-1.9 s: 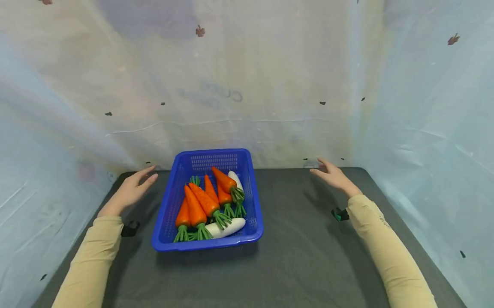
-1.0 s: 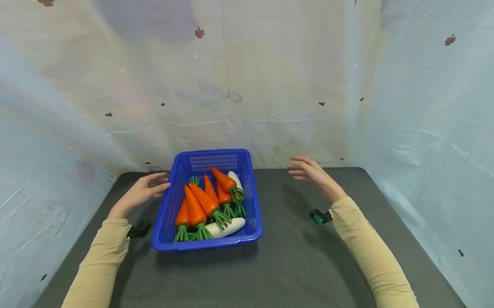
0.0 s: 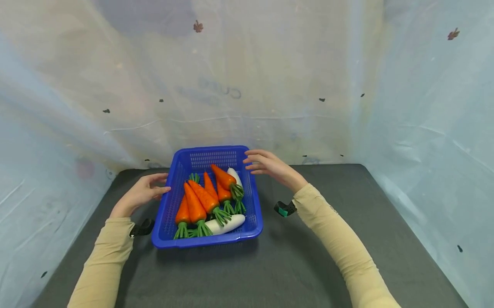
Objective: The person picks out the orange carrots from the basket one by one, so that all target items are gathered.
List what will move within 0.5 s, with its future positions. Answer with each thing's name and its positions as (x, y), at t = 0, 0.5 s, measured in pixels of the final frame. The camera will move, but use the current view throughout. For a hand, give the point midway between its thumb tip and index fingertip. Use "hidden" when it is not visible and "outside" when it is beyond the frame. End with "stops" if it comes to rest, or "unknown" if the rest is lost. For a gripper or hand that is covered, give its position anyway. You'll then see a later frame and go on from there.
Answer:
right hand: (244, 154) (231, 154)

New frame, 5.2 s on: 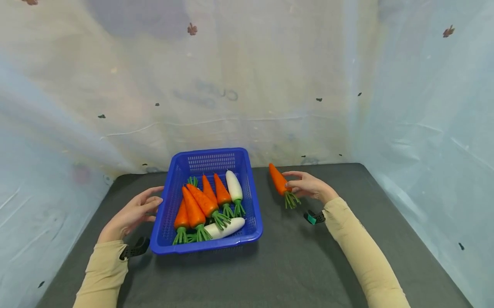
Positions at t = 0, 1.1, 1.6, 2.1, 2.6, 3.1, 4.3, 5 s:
right hand: (281, 180) (280, 188) (277, 189) (283, 182) (283, 170) (260, 157) (206, 188) (202, 194)

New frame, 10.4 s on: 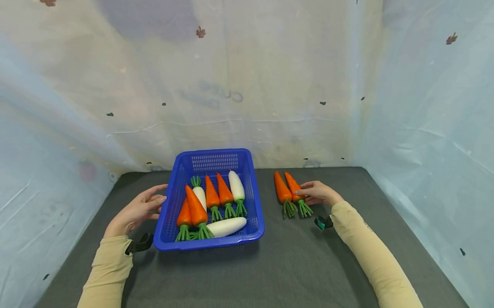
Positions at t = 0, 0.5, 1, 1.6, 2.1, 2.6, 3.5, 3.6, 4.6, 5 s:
right hand: (296, 190) (301, 191) (298, 191) (304, 181) (281, 165) (244, 173) (204, 194) (202, 197) (193, 206) (192, 208)

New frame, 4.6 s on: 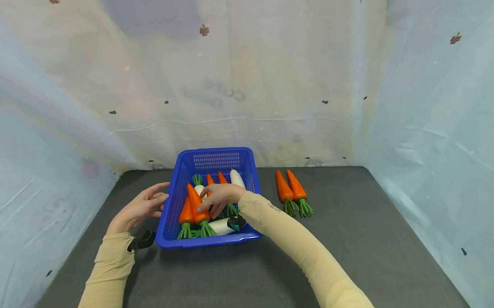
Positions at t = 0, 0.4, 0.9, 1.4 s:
orange toy carrot: (198, 206) (198, 206) (197, 204) (200, 194)

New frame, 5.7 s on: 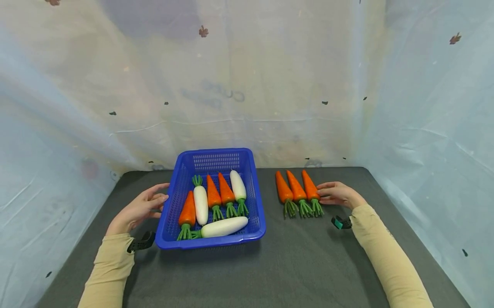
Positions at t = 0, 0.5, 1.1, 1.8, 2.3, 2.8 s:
right hand: (316, 190) (316, 188) (314, 189) (316, 179) (294, 156) (257, 156)

